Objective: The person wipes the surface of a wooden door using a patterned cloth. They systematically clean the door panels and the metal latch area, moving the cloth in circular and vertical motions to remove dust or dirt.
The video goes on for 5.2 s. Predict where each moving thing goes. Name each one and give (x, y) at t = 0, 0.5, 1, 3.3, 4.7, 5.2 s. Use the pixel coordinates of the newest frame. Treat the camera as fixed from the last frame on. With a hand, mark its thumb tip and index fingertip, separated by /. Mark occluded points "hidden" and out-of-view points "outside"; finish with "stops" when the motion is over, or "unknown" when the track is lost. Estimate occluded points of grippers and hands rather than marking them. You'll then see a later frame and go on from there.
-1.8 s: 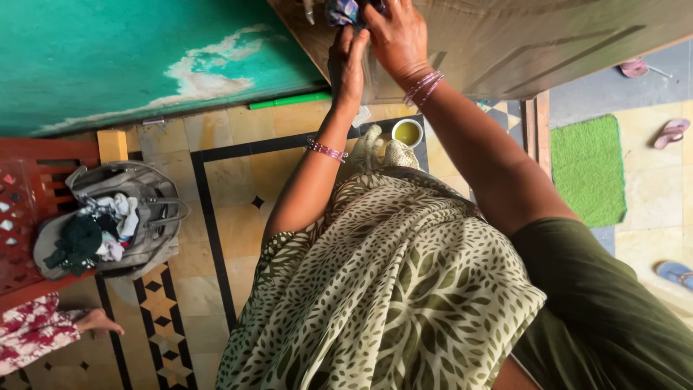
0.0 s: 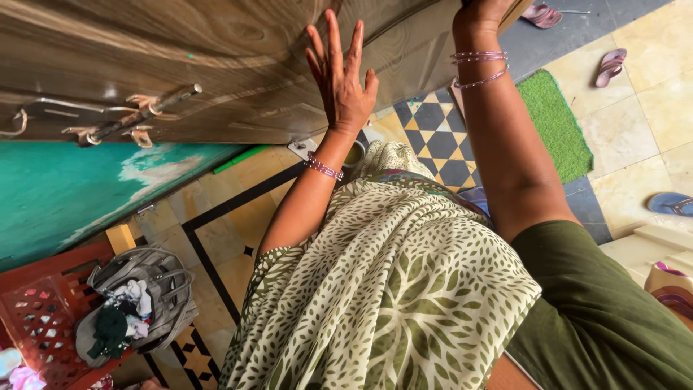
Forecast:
blue-purple patterned cloth: hidden (451, 1) hidden hidden outside outside
wooden panelled door: (238, 65) (252, 61) (250, 57) (288, 10) outside outside
left hand: (371, 72)/(360, 24) (365, 72)/(344, 24) (357, 63)/(314, 25) (182, 57)/(91, 32) outside outside

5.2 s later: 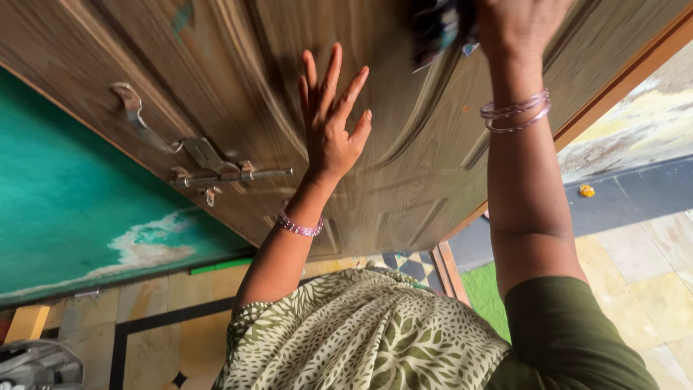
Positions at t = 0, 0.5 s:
blue-purple patterned cloth: (411, 51) (424, 6)
left hand: (366, 109)/(367, 68) (348, 78)/(349, 26)

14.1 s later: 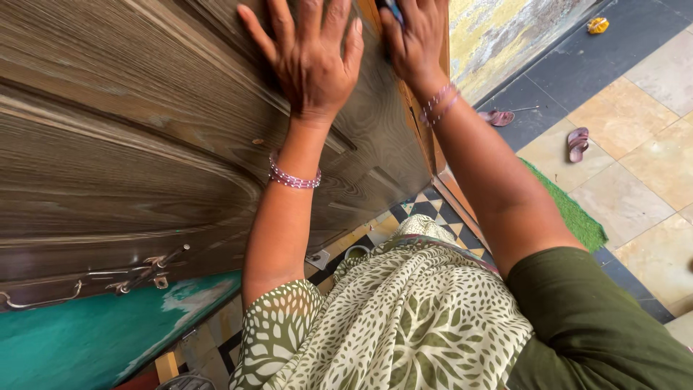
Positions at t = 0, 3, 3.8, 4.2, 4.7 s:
blue-purple patterned cloth: (391, 10) hidden hidden (350, 115) (383, 130)
wooden panelled door: (217, 141) (287, 180) (245, 181) (245, 184) (255, 187)
left hand: (357, 15)/outside (298, 145)/(267, 126) (282, 159)/(239, 141) (283, 159)/(233, 144) (320, 162)/(287, 140)

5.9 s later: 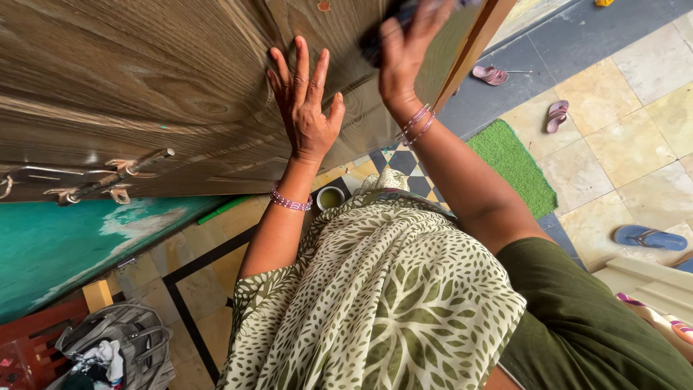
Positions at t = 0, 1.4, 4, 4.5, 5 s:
blue-purple patterned cloth: (398, 24) (259, 79) hidden hidden outside
wooden panelled door: (249, 92) (260, 106) outside outside outside
left hand: (338, 91)/(324, 51) (194, 133)/(135, 109) outside outside outside
right hand: (391, 28)/outside (192, 92)/(160, 75) unknown

